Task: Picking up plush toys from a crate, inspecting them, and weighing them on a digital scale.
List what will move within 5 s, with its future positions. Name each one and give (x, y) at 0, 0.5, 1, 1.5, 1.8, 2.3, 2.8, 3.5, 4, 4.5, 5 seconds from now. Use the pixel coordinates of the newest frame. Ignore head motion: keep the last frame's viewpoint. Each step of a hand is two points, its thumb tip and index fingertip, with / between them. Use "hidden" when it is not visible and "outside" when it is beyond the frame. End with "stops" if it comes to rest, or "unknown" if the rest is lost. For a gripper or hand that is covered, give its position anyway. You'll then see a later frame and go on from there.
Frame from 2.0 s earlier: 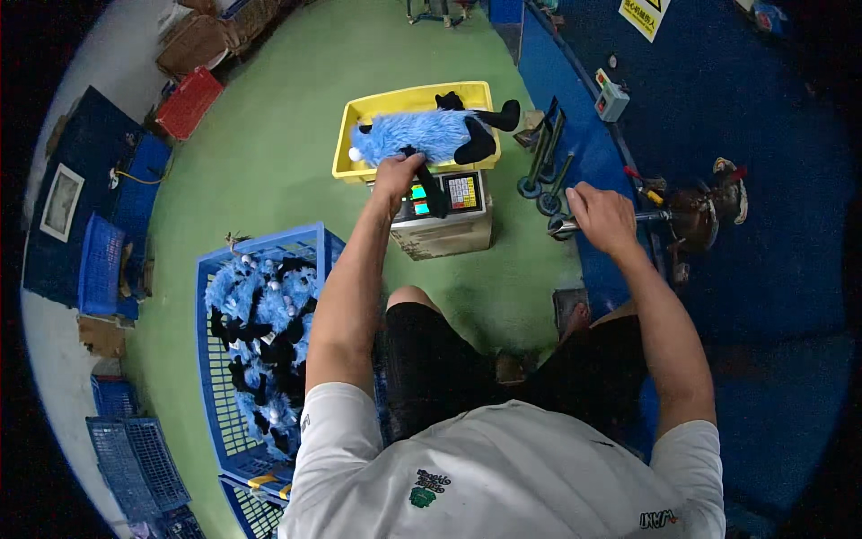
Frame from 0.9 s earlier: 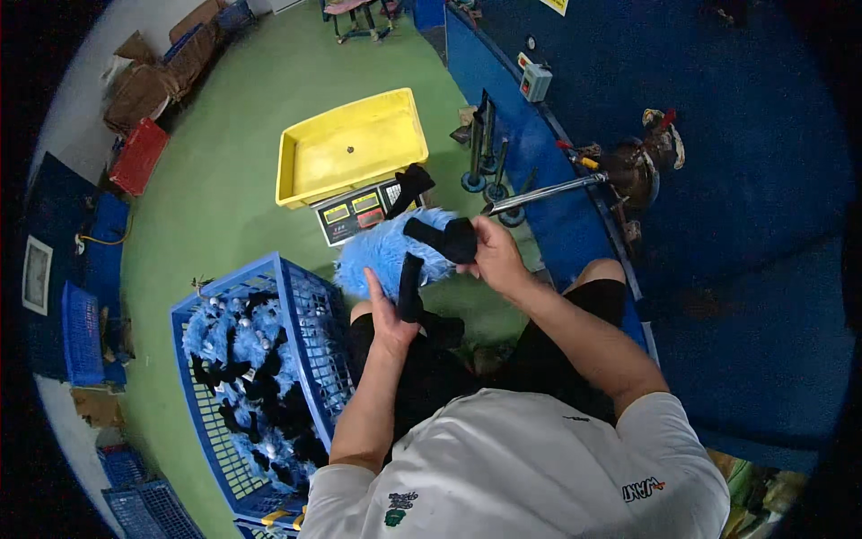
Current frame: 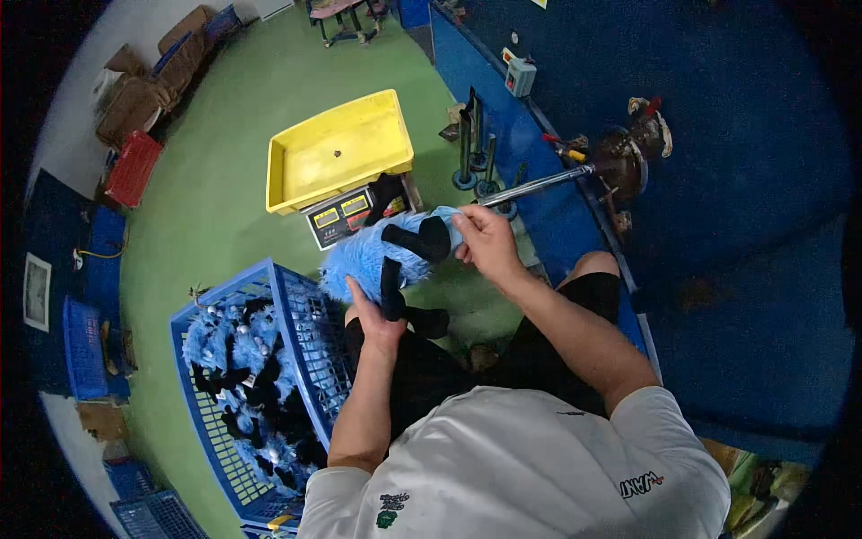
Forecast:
blue furry plush toy with black limbs: (381, 257) (387, 258) (453, 214) (497, 209) (473, 209) (321, 258) outside outside outside hidden hidden
blue furry plush toy with black limbs: hidden hidden hidden hidden hidden hidden hidden (352, 436) (291, 422) (238, 406) (390, 256)
left hand: (348, 276)/(382, 263) (345, 280)/(380, 268) (446, 225)/(461, 232) (529, 213)/(529, 225) (494, 220)/(498, 234) (291, 295)/(310, 297) outside (365, 446)/(360, 447) (261, 426)/(260, 422) (191, 392)/(189, 401) (405, 332)/(375, 316)
right hand: (458, 221)/(455, 226) (473, 208)/(469, 210) (575, 151)/(573, 148) (542, 151)/(555, 158) (519, 153)/(533, 162) (484, 182)/(502, 181) (498, 166)/(512, 164) (514, 149)/(523, 160) (506, 157)/(510, 155) (351, 334)/(344, 320) (398, 272)/(385, 245)

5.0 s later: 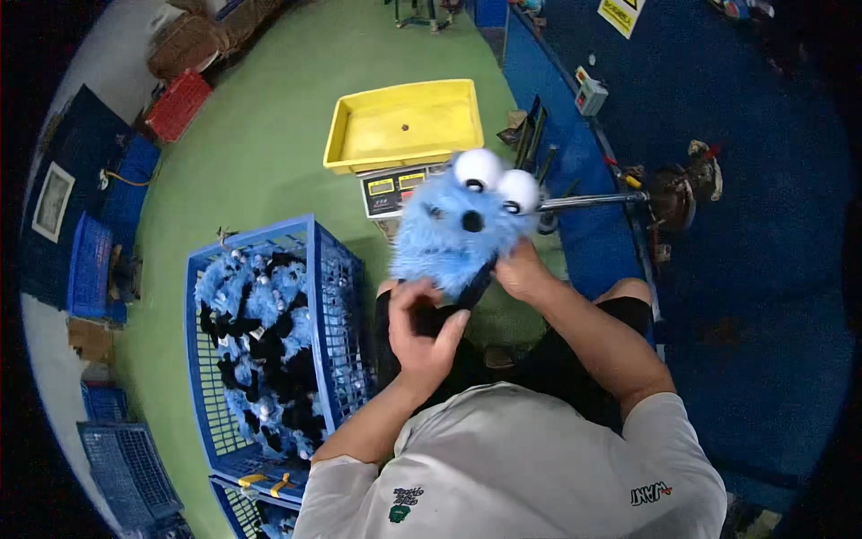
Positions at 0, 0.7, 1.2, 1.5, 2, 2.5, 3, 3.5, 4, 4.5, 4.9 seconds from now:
blue furry plush toy with black limbs: (458, 232) (422, 234) (548, 216) (567, 211) (543, 201) (548, 189) (552, 193) (551, 206) (570, 210) (576, 206) (600, 211)
left hand: (458, 308)/(432, 286) (391, 232)/(413, 218) (515, 221)/(529, 222) (551, 269)/(555, 253) (499, 219)/(481, 196) (526, 234)/(522, 213) (502, 229)/(507, 223) (495, 213)/(506, 213) (486, 224)/(505, 224) (491, 218)/(504, 215) (530, 215)/(527, 209)
right hand: (461, 250)/(452, 221) (490, 244)/(483, 242) (628, 201)/(632, 188) (535, 234)/(530, 199) (543, 189)/(540, 179) (556, 171)/(545, 162) (566, 149)/(569, 137) (571, 156)/(579, 159) (525, 189)/(532, 168) (517, 219)/(523, 202) (577, 211)/(574, 197)

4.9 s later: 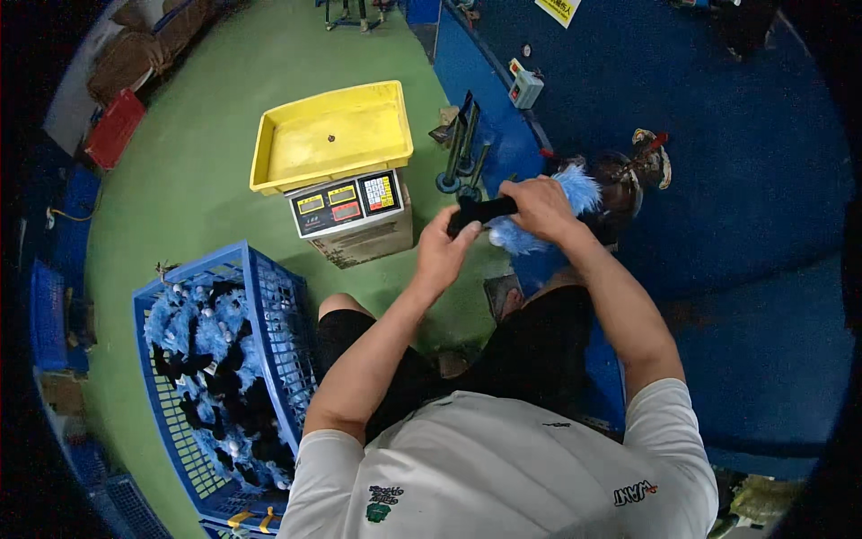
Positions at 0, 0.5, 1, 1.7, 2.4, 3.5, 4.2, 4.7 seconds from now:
blue furry plush toy with black limbs: (541, 209) (526, 209) (540, 209) (557, 205) (554, 204) (499, 212) (508, 226) (517, 222)
left hand: (467, 221)/(464, 215) (440, 222)/(439, 220) (456, 227)/(457, 225) (488, 224)/(487, 220) (483, 208)/(483, 205) (394, 254)/(440, 248) (471, 237)/(473, 231) (482, 240)/(485, 235)
right hand: (517, 210)/(513, 196) (495, 213)/(493, 198) (517, 209)/(511, 195) (534, 205)/(527, 189) (538, 204)/(531, 190) (460, 233)/(451, 212) (464, 185)/(480, 193) (480, 213)/(489, 202)

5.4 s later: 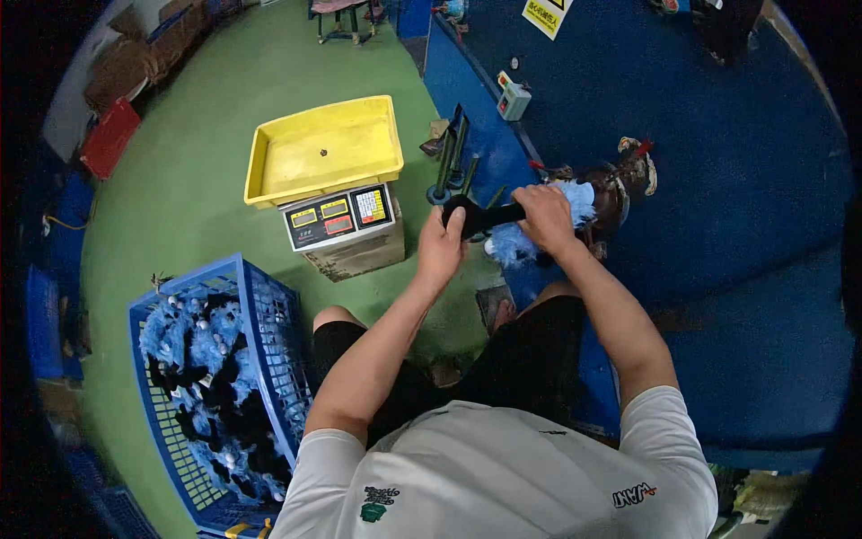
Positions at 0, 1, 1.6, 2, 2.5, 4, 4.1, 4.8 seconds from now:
blue furry plush toy with black limbs: (539, 220) (514, 230) (483, 225) (501, 219) (491, 217) (499, 226) (482, 224) (507, 211)
left hand: (462, 213)/(463, 217) (414, 235)/(418, 238) (438, 229)/(429, 207) (451, 216)/(452, 213) (435, 208)/(440, 204) (445, 229)/(445, 211) (432, 216)/(433, 199) (472, 208)/(463, 205)
right hand: (528, 218)/(521, 199) (479, 231)/(481, 211) (465, 175)/(485, 191) (495, 221)/(498, 206) (490, 215)/(489, 208) (489, 215)/(487, 205) (484, 213)/(483, 205) (507, 207)/(510, 198)

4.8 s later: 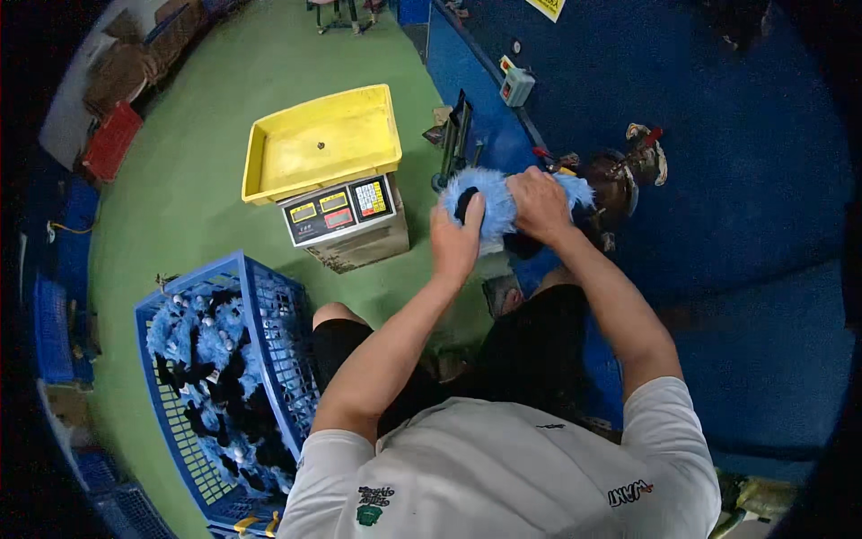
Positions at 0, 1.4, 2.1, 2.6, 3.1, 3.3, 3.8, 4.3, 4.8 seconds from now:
blue furry plush toy with black limbs: (509, 203) (503, 212) (491, 210) (467, 225) (504, 202) (479, 210) (464, 220) (480, 215) (450, 217)
left hand: (472, 202)/(463, 198) (474, 237)/(451, 212) (457, 235)/(436, 211) (422, 254)/(410, 242) (457, 232)/(441, 215) (442, 230)/(420, 212) (433, 237)/(417, 220) (439, 242)/(423, 225) (446, 237)/(442, 225)
right hand: (510, 198)/(512, 189) (520, 172)/(533, 180) (510, 172)/(525, 182) (471, 184)/(487, 191) (517, 171)/(531, 180) (500, 171)/(514, 181) (483, 181)/(499, 188) (499, 174)/(513, 182) (465, 178)/(480, 186)

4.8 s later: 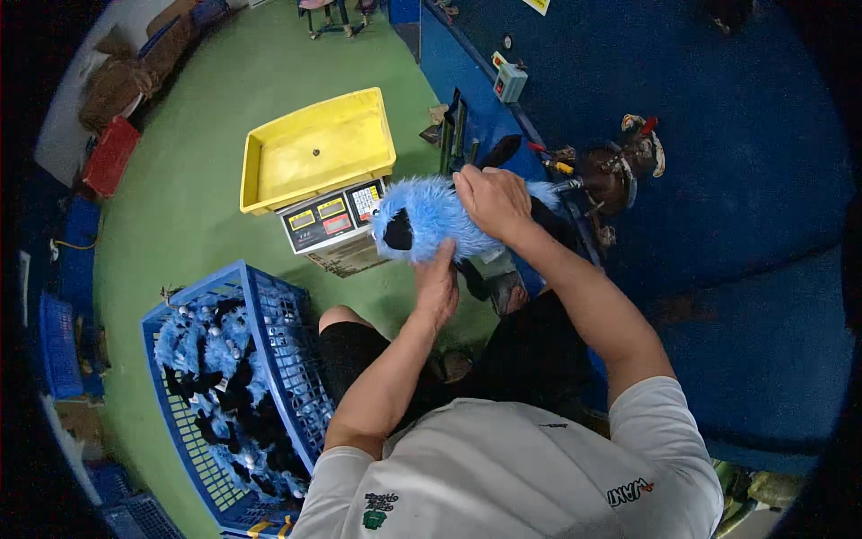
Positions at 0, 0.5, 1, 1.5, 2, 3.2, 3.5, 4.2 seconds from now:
blue furry plush toy with black limbs: (447, 217) (431, 216) (426, 217) (414, 219) (339, 172) (312, 157) (312, 157) (321, 148)
left hand: (444, 238)/(439, 226) (443, 234)/(442, 231) (440, 237)/(436, 234) (426, 236)/(424, 235) (319, 190)/(331, 199) (297, 260)/(304, 259) (284, 195)/(288, 204) (306, 192)/(317, 194)
right hand: (461, 178)/(477, 185) (480, 188)/(492, 191) (481, 187)/(495, 194) (470, 189)/(484, 197) (469, 198)/(484, 202) (466, 195)/(483, 197) (468, 196)/(484, 199) (424, 168)/(426, 176)

